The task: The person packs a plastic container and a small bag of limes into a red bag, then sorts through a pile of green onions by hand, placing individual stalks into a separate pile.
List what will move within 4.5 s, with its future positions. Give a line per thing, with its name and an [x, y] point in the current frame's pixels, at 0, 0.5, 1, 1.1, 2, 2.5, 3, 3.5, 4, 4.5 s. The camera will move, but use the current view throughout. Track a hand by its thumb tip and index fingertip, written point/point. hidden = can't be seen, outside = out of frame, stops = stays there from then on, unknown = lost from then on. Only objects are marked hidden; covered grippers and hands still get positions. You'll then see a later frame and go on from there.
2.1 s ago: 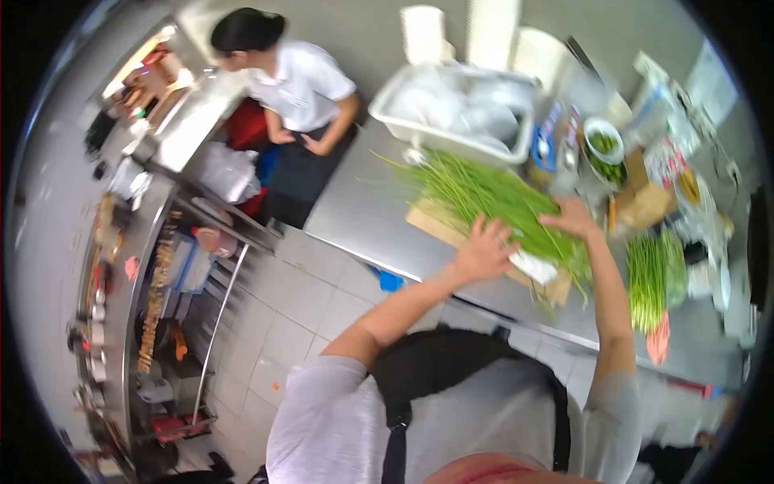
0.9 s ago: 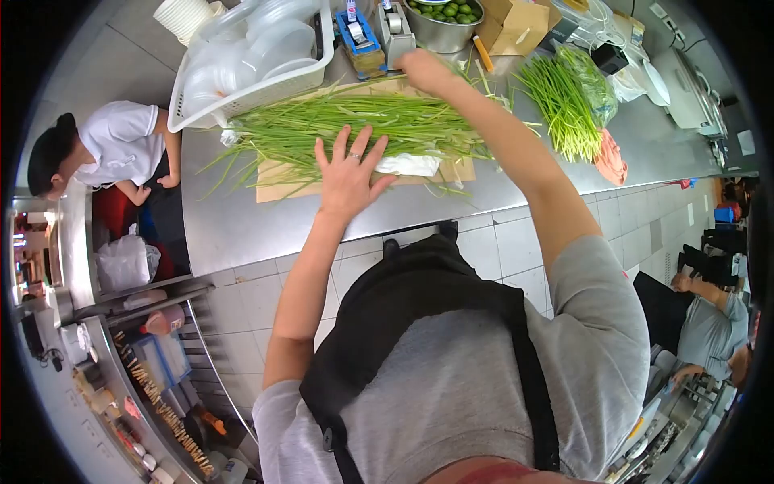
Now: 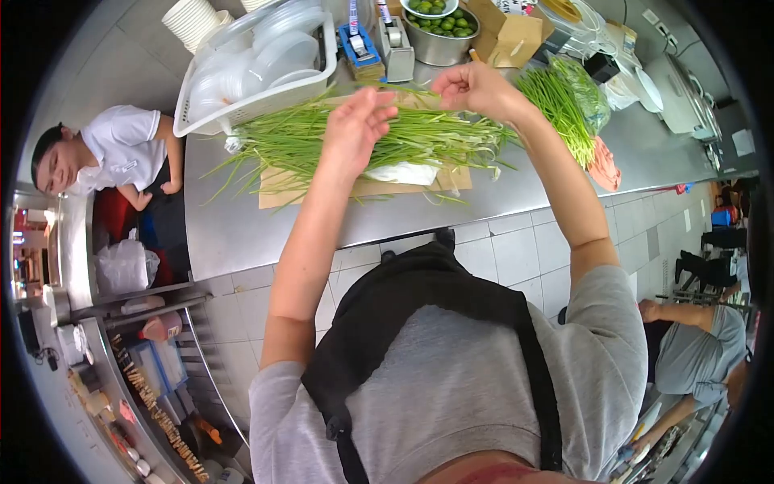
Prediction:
single green onion stalk: [381, 86] [386, 63] [335, 80] [294, 88] [338, 73] hidden hidden hidden hidden hidden
single green onion stalk: hidden hidden hidden hidden hidden hidden hidden [465, 84] [377, 57] [300, 42]
left hand: [373, 88]/[378, 83] [384, 56]/[394, 50] [349, 80]/[358, 79] [313, 82]/[322, 78] [340, 89]/[329, 93] [379, 146]/[386, 110] unknown
right hand: [446, 99]/[438, 90] [440, 104]/[438, 103] [435, 83]/[435, 81] [449, 80]/[450, 80] [565, 117]/[570, 113] [501, 123]/[507, 101] [457, 116]/[454, 113] [475, 73]/[475, 66] [422, 85]/[419, 82] [409, 77]/[404, 74]

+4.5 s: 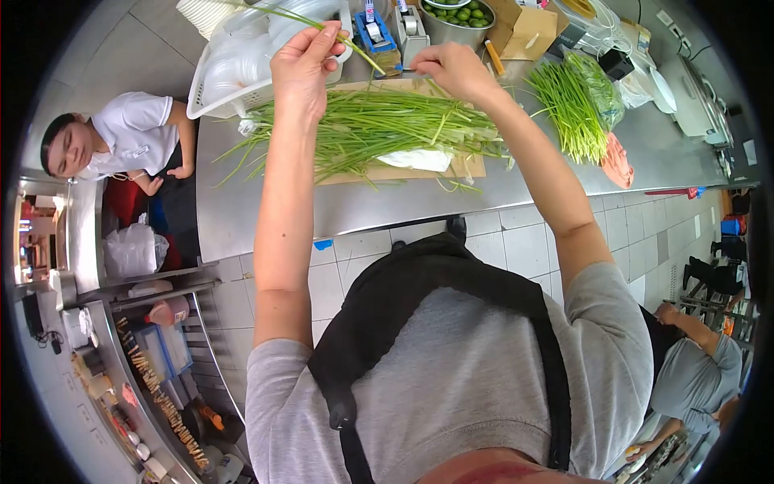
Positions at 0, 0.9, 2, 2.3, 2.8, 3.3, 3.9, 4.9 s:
single green onion stalk: [317, 24] [384, 58] [347, 86] [369, 98] [411, 61] [394, 34] [357, 48] [358, 71]
single green onion stalk: hidden hidden hidden hidden [452, 49] [422, 31] [370, 46] [361, 69]
left hand: [331, 26]/[336, 23] [405, 60]/[408, 54] [357, 80]/[363, 87] [383, 99]/[388, 97] [422, 65]/[428, 60] [409, 25]/[421, 20] [385, 44]/[390, 46] [358, 78]/[373, 80]
right hand: [425, 63]/[420, 60] outside [439, 66]/[437, 61] [472, 96]/[470, 88] [481, 41]/[479, 32] [489, 69]/[492, 61] [445, 73]/[445, 74] [403, 96]/[405, 92]

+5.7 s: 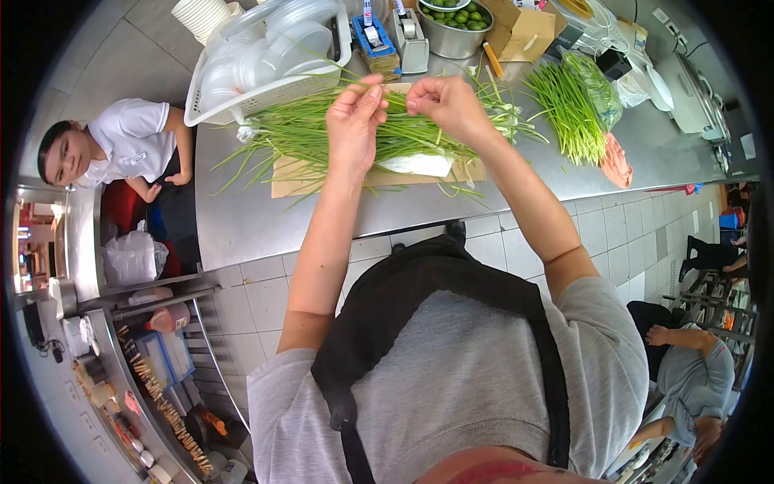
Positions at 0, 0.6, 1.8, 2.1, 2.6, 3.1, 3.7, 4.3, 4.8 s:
large bunch of green onions: [385, 133] [385, 133] [385, 133] [385, 133] [385, 133] [373, 126] [372, 113] [379, 126] [369, 126]
single green onion stalk: [348, 80] [341, 81] [323, 95] hidden hidden hidden hidden hidden hidden
single green onion stalk: [348, 75] [348, 73] [328, 93] hidden hidden hidden hidden hidden hidden
left hand: [376, 86]/[380, 83] [384, 86]/[387, 84] [329, 106]/[317, 98] [398, 144]/[397, 107] [392, 165]/[393, 134] [395, 169]/[392, 143] [402, 177]/[392, 144] [408, 170]/[395, 137] [407, 168]/[395, 136]
right hand: [414, 100]/[411, 101] [412, 94]/[412, 81] [579, 113]/[581, 111] [517, 90]/[515, 88] [425, 118]/[421, 95] [425, 118]/[423, 93] [432, 77]/[425, 54] [403, 83]/[409, 78] [402, 129]/[388, 102]

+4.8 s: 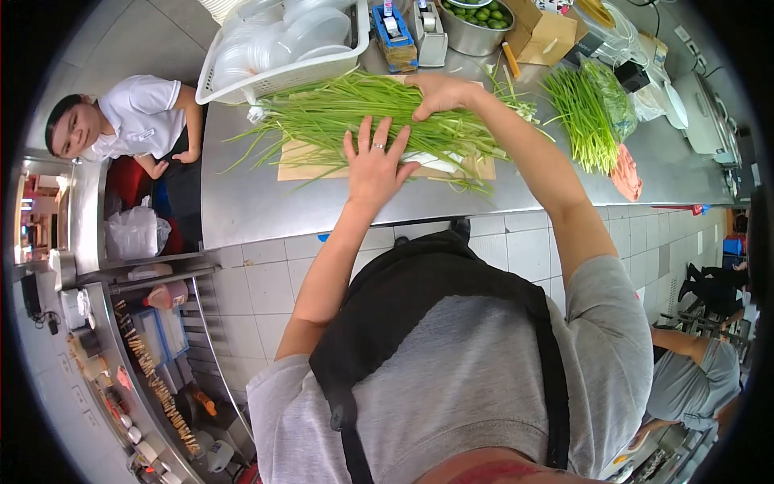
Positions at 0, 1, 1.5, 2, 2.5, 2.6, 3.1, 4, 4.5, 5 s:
single green onion stalk: hidden hidden hidden hidden [388, 73] [398, 59] [419, 51] [335, 45] [301, 59] [318, 53]
left hand: [416, 160]/[407, 127] [390, 129]/[383, 109] [420, 148]/[406, 115] unknown
right hand: [414, 121]/[402, 93] [468, 88]/[457, 84] [386, 73]/[375, 72] [417, 54]/[409, 54] [447, 56]/[442, 53] [459, 45]/[455, 42] [516, 62]/[511, 60] [433, 70]/[425, 65] [458, 60]/[461, 63] [410, 78]/[406, 75]

